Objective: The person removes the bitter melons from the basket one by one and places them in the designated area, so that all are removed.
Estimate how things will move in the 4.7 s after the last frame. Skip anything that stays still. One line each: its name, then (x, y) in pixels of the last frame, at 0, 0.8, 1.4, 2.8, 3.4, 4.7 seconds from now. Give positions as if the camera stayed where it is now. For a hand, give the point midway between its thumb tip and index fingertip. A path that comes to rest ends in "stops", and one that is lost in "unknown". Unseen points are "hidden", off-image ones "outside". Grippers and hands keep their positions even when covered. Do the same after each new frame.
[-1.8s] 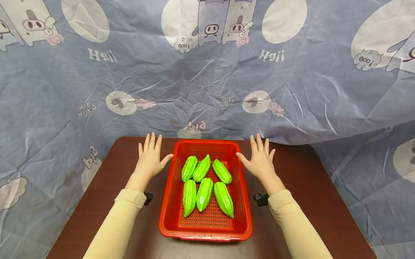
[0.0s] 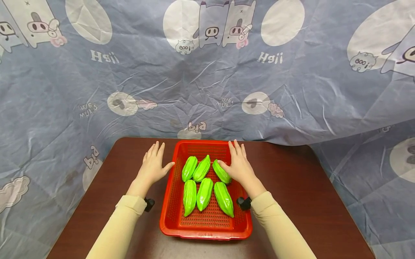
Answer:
green bitter melon: (222, 172) (222, 172) (222, 172) (220, 170) (219, 170) (235, 155)
left hand: (173, 153) (175, 160) (175, 165) (177, 176) stops
right hand: (229, 151) (223, 157) (222, 162) (224, 168) (225, 170) (241, 155)

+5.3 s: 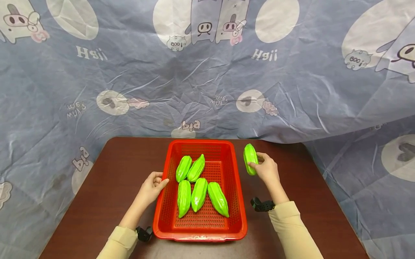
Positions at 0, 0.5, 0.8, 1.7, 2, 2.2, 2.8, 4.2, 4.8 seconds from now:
green bitter melon: (251, 159) (250, 172) (249, 174) stops
right hand: (258, 158) (257, 170) (256, 173) (257, 173) (259, 168) (261, 165) (253, 149) (216, 176) (216, 184)

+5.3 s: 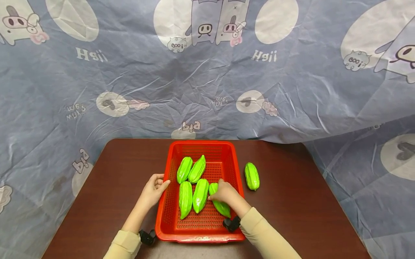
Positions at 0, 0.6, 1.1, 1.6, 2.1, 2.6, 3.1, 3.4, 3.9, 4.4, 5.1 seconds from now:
green bitter melon: (219, 199) (219, 199) (217, 190) (217, 180) (230, 168) (251, 165) (263, 169) (265, 172) (264, 175) (262, 175) (260, 176)
right hand: (219, 190) (220, 191) (219, 183) (220, 171) (235, 159) (257, 157) (269, 162) (271, 166) (270, 168) (270, 168) (266, 171)

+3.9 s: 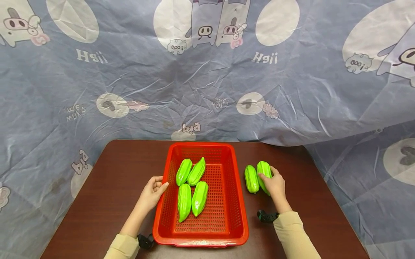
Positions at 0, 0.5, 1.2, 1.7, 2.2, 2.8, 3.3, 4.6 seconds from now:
right hand: (271, 171) (270, 170) (266, 173) (267, 170) (262, 158) (237, 158) (216, 170) (205, 185)

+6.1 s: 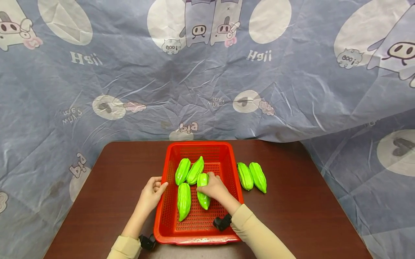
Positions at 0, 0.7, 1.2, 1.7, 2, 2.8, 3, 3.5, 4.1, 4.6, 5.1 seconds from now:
green bitter melon: (204, 191) (210, 178) (225, 169) (244, 166) (254, 165) (270, 169) (272, 173) (271, 175) stops
right hand: (207, 181) (214, 168) (230, 160) (250, 158) (259, 157) (276, 163) (278, 166) (278, 170) (276, 172) (276, 171) (273, 161)

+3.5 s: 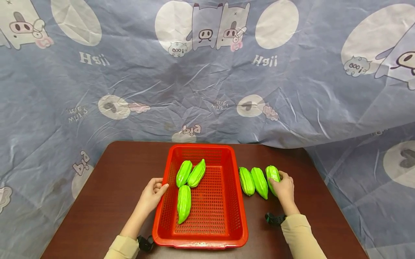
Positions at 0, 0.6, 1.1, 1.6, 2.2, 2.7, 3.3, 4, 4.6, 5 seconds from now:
right hand: (281, 176) (278, 178) (279, 177) (275, 167) (252, 155) (228, 154) (211, 160) (205, 168) (202, 173) (201, 175)

